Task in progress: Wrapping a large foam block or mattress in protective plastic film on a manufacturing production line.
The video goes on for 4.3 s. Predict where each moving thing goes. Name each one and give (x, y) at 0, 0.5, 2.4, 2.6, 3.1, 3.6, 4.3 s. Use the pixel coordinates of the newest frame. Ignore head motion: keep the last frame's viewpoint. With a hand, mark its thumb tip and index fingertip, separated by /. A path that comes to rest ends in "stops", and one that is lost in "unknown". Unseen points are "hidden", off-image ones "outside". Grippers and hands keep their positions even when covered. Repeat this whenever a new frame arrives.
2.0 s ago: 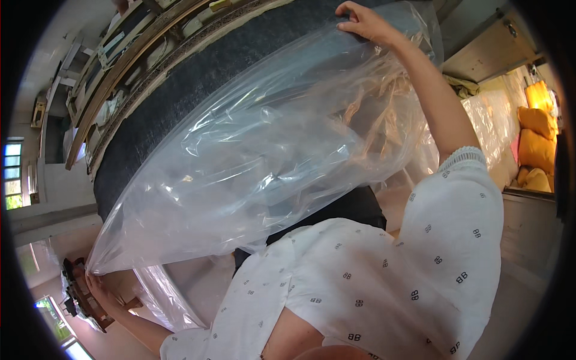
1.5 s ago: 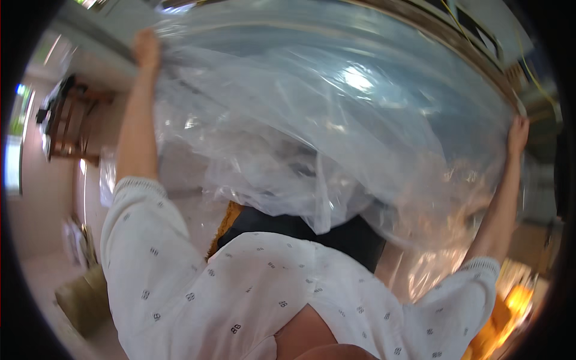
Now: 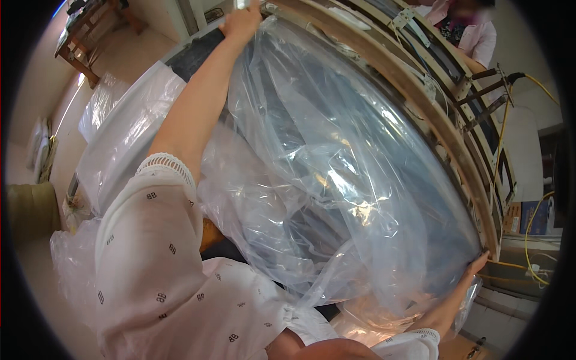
large clear plastic bag: (337, 175) (315, 162) (390, 275) (384, 258) (387, 281) (372, 299) (365, 217)
left hand: (256, 7)/(252, 12) (192, 15)/(205, 20) (370, 142)/(365, 141) (374, 146)/(369, 145) (252, 104)/(255, 101) (206, 141)/(215, 134) (334, 46)/(328, 43)
right hand: (489, 249)/(486, 248) (463, 272)/(474, 272) (463, 278)/(458, 283) (462, 270)/(464, 269) (454, 245)/(453, 249) (468, 233)/(467, 231) (471, 219)/(470, 220)

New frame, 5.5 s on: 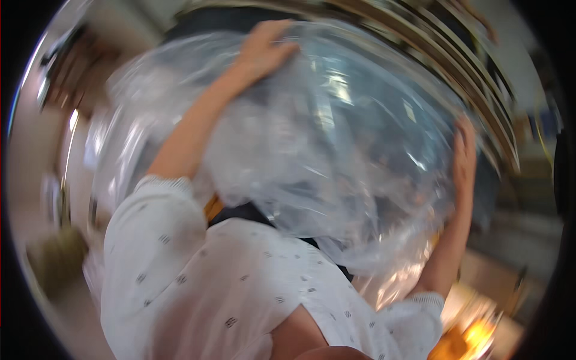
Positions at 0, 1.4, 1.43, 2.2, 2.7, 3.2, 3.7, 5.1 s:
large clear plastic bag: (315, 139) (352, 154) (347, 152) (375, 135) stops
large clear plastic bag: hidden (130, 149) (127, 152) (109, 214) (96, 176) (457, 260) outside (399, 344)
left hand: (280, 38)/(277, 25) (146, 115)/(148, 115) (139, 117)/(140, 117) (157, 322)/(168, 316) (148, 193)/(143, 183) outside (456, 342)/(464, 344) (443, 253)/(449, 243)
right hand: (459, 137)/(459, 124) (471, 141)/(472, 129) (477, 132)/(477, 120) (116, 148)/(126, 143) (98, 129)/(111, 133) (465, 354)/(471, 342) unknown

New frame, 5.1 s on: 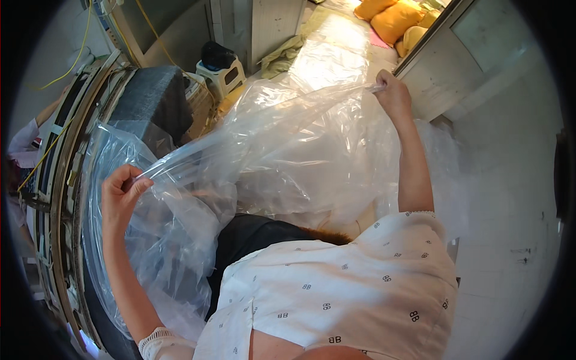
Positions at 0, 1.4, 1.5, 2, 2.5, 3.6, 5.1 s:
large clear plastic bag: (297, 144) (146, 271) (146, 267) (142, 253) (145, 228) (163, 212) (209, 249)
left hand: (148, 181)/(139, 179) (131, 318)/(125, 315) (94, 269)/(83, 256) (93, 194)/(98, 202) (64, 175)/(66, 167) (124, 162)/(127, 158) (83, 336)/(83, 334)
right hand: (374, 85)/(381, 84) (193, 228)/(193, 230) (199, 228)/(198, 231) (217, 208)/(216, 210) (204, 143)/(208, 143) (155, 154)/(156, 151) (319, 187)/(312, 181)

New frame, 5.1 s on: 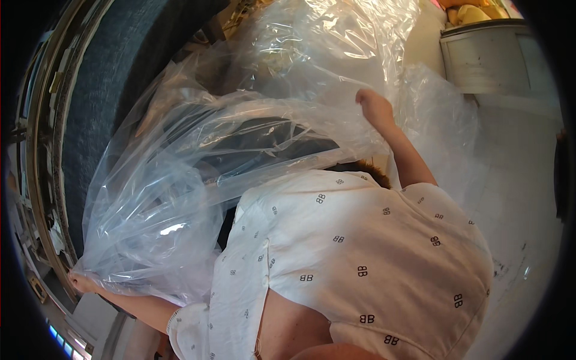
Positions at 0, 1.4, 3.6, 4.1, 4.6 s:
large clear plastic bag: (225, 153) (217, 76) (208, 64) (192, 104) (176, 171)
left hand: (70, 271)/(70, 268) (94, 289)/(96, 289) unknown

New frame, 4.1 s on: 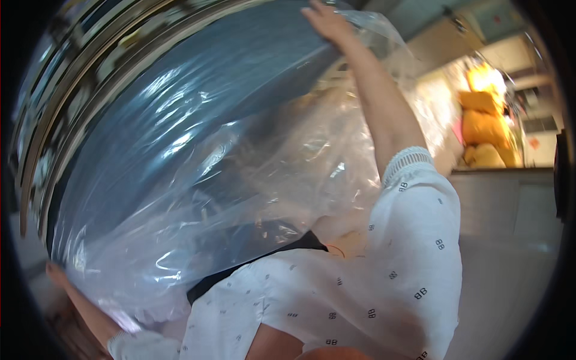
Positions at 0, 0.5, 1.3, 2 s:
large clear plastic bag: (229, 162) (191, 218) (184, 220) (201, 229)
left hand: (50, 257)/(47, 256) (47, 246)/(46, 249) (45, 231)/(47, 231) (48, 236)/(48, 234)
right hand: (305, 12)/(316, 4) (238, 22)/(243, 31) (231, 216)/(222, 210) outside/(388, 334)

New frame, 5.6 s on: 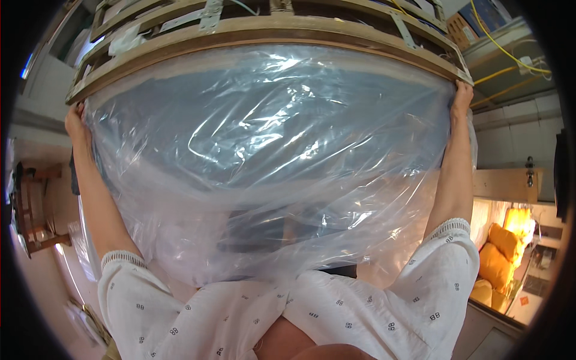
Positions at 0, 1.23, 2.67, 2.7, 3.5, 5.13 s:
large clear plastic bag: (270, 157) (337, 193) (364, 207) (365, 197) (318, 166) (360, 264)
left hand: (75, 105)/(79, 103) (407, 91)/(395, 81) (87, 108)/(84, 112) (82, 116)/(79, 120) (100, 110)/(97, 112) (100, 93)/(101, 87)
right hand: (457, 80)/(457, 84) (450, 132)/(446, 127) (531, 192)/(531, 187) (532, 181)/(534, 177) (468, 117)/(468, 120) (517, 279)/(521, 270)

